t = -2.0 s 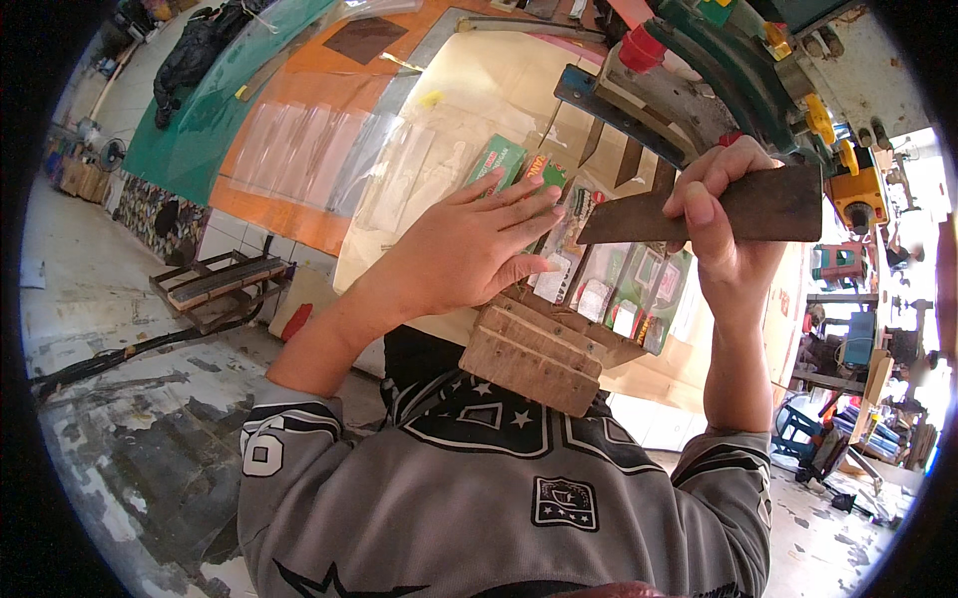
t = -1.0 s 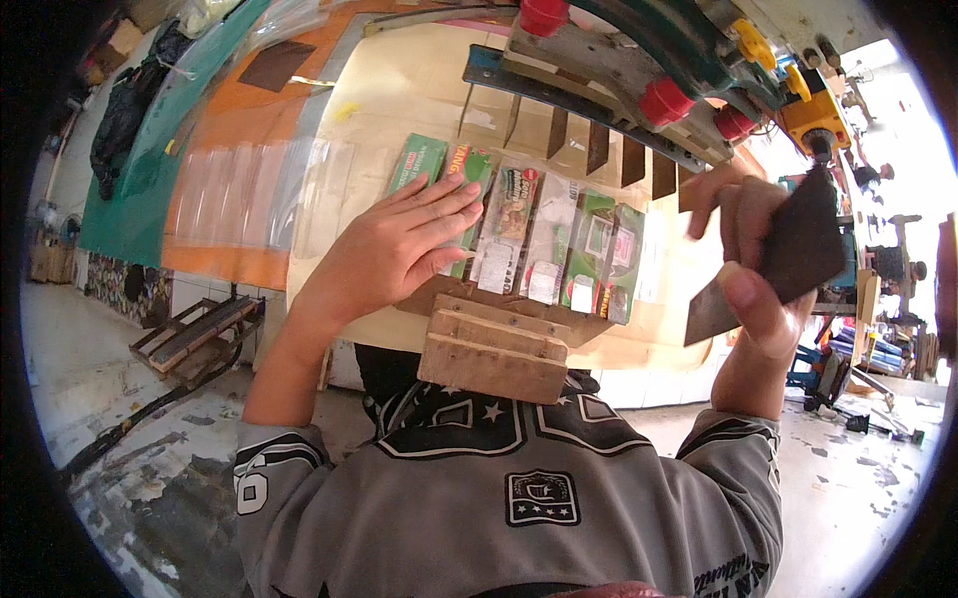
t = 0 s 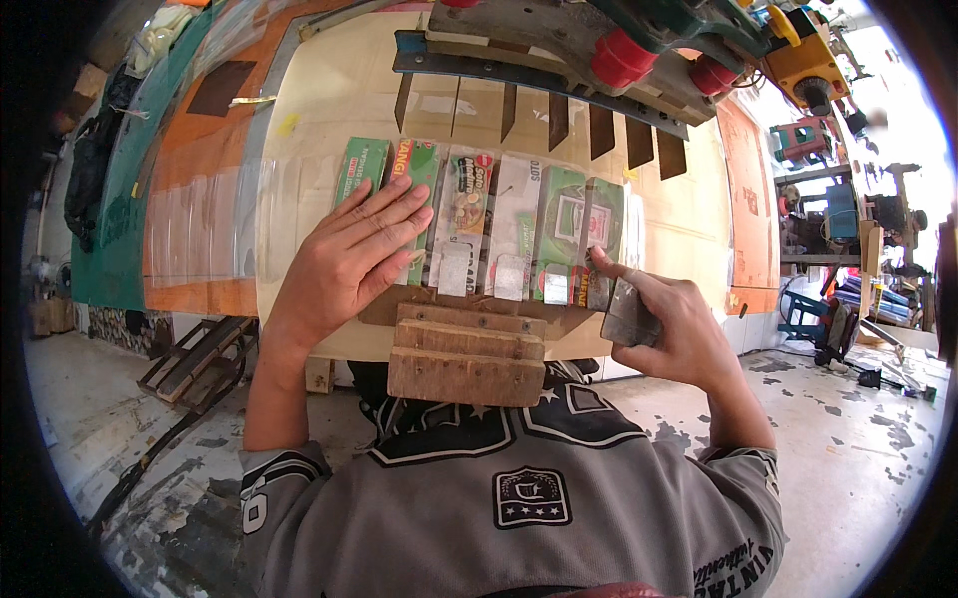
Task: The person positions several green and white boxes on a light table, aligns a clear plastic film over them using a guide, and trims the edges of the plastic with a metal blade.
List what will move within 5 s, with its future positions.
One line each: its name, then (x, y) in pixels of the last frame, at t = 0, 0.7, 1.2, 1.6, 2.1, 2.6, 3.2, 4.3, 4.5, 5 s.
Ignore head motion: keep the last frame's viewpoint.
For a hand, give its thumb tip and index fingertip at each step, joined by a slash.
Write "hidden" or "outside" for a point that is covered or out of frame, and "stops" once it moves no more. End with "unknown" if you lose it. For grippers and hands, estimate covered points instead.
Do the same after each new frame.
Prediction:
flat dark metal blade: (629, 314) (659, 279) (682, 206) (534, 154) (507, 155) (504, 152) (492, 157) (488, 164) (486, 170) (488, 151)
right hand: (625, 354)/(604, 252) (642, 318)/(642, 270) (680, 178)/(738, 169) (461, 156)/(547, 129) (442, 166)/(507, 137) (439, 176)/(490, 146) (427, 185)/(470, 151) (419, 190)/(462, 164) (417, 193)/(456, 171) (421, 181)/(458, 157)

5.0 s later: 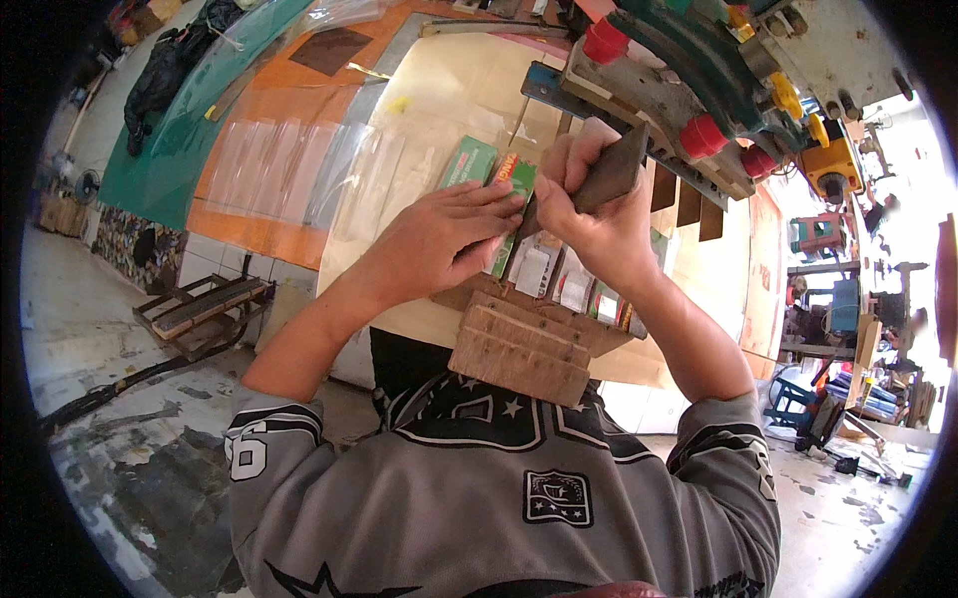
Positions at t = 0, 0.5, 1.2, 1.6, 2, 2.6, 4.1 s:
flat dark metal blade: (599, 179) (602, 161) (599, 164) (610, 177) (599, 214) (594, 217) (589, 237)
left hand: (495, 244)/(511, 222) (495, 243)/(518, 223) (498, 246)/(517, 224) (494, 244)/(518, 216) (490, 246)/(519, 205) stops
right hand: (537, 188)/(575, 177) (548, 166)/(585, 159) (544, 166)/(581, 161) (551, 180)/(594, 173) (535, 218)/(581, 210) (531, 223)/(572, 211) (523, 242)/(565, 230)

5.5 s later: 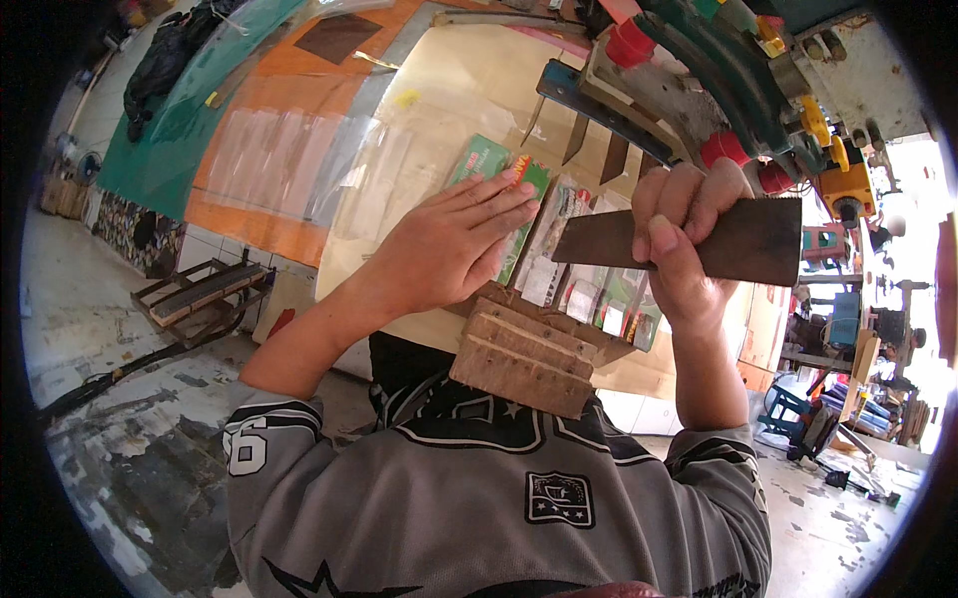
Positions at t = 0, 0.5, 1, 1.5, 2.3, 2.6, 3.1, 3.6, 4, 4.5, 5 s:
flat dark metal blade: (681, 241) (733, 297) (750, 311) (717, 270) (680, 246) (671, 245) (679, 261) (765, 311) (769, 312) (736, 296) (716, 267)
right hand: (648, 223)/(697, 224) (737, 290)/(768, 289) (753, 303)/(783, 307) (695, 255)/(735, 262) (634, 234)/(680, 233) (618, 240)/(661, 233) (636, 258)/(681, 251) (764, 298)/(788, 310) (765, 293)/(789, 308) (718, 281)/(752, 284) (681, 259)/(716, 259)

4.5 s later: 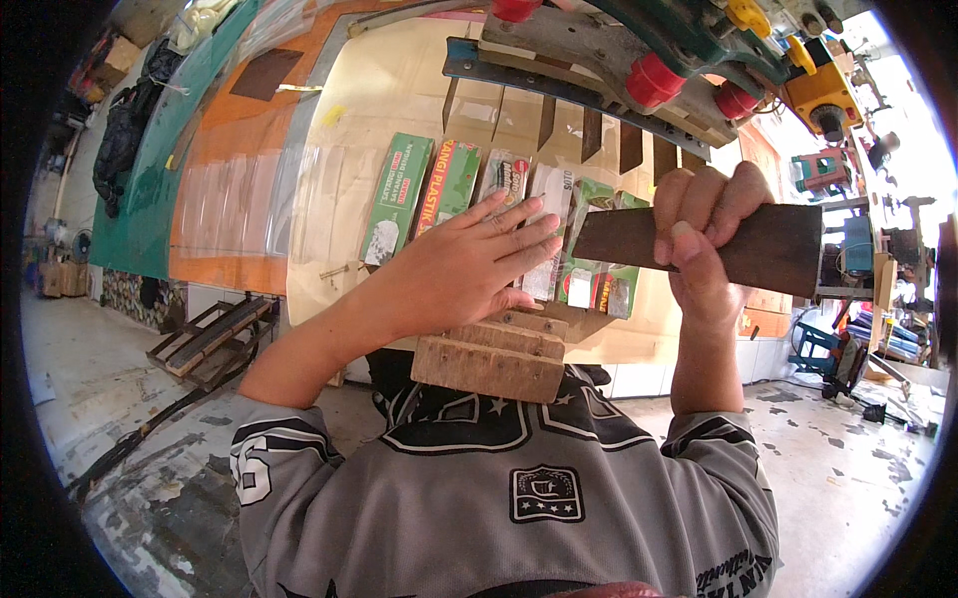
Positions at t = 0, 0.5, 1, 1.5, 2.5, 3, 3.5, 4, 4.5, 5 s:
flat dark metal blade: (700, 245) (672, 215) (660, 213) (650, 182) (642, 237) (658, 279) (754, 294) (789, 286) (731, 234) (725, 229)
right hand: (672, 231)/(720, 227) (626, 213)/(672, 206) (609, 218)/(652, 204) (601, 188)/(643, 176) (582, 242)/(628, 229) (607, 281)/(654, 270) (775, 301)/(800, 298) (786, 250)/(801, 246) (712, 238)/(731, 226) (707, 225)/(731, 212)

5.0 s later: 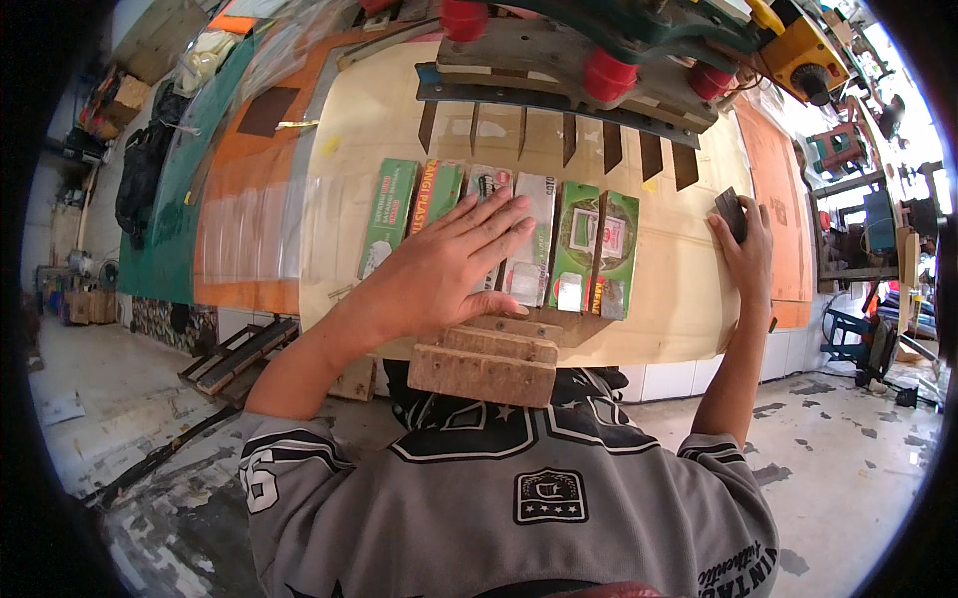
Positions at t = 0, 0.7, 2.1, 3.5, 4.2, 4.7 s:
flat dark metal blade: (732, 218) (731, 221) (737, 254) stops
wooden guide with attached green and white boxes: (485, 342) (485, 342) (489, 332) (497, 337) (512, 336) (513, 335)
left hand: (517, 311)/(529, 219) (447, 271)/(453, 193) (384, 283)/(371, 216) (398, 281)/(384, 214) (413, 271)/(390, 202) (375, 263)/(369, 215)
right hand: (712, 216)/(737, 200) (717, 216)/(736, 204) (529, 392)/(491, 336) (542, 378)/(504, 340) (555, 374)/(518, 340) (570, 374)/(526, 339)

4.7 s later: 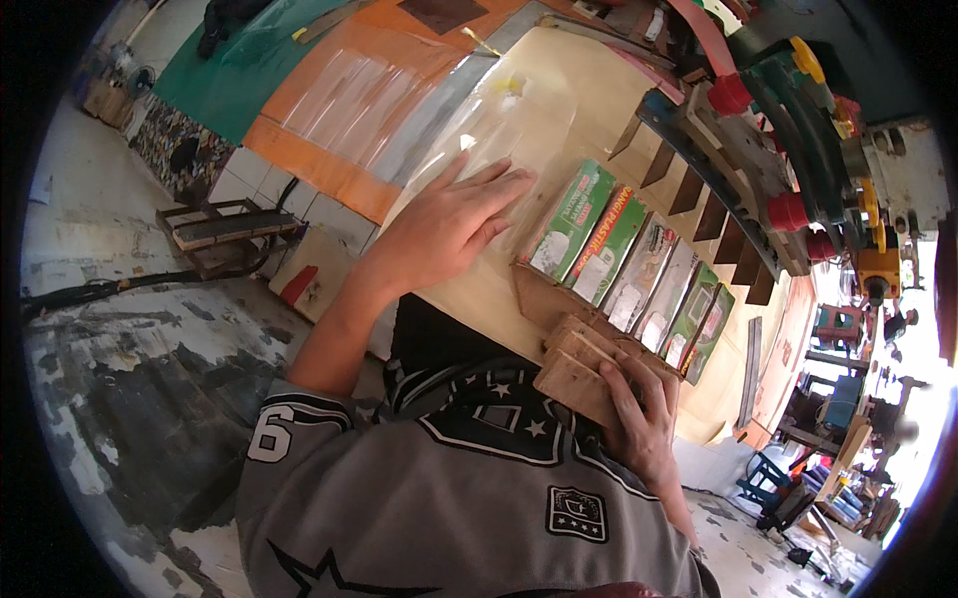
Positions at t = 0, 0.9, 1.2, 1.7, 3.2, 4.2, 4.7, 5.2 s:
left hand: (505, 224)/(530, 177) (523, 230)/(556, 190) (549, 262)/(582, 214) (568, 265)/(596, 218) (599, 296)/(611, 227) (550, 219)/(557, 160) (551, 223)/(561, 166) (555, 228)/(571, 172)
right hand: (610, 409)/(604, 365) (597, 416)/(602, 364) (590, 425)/(598, 365) (590, 425)/(596, 366) (596, 406)/(600, 365) stops

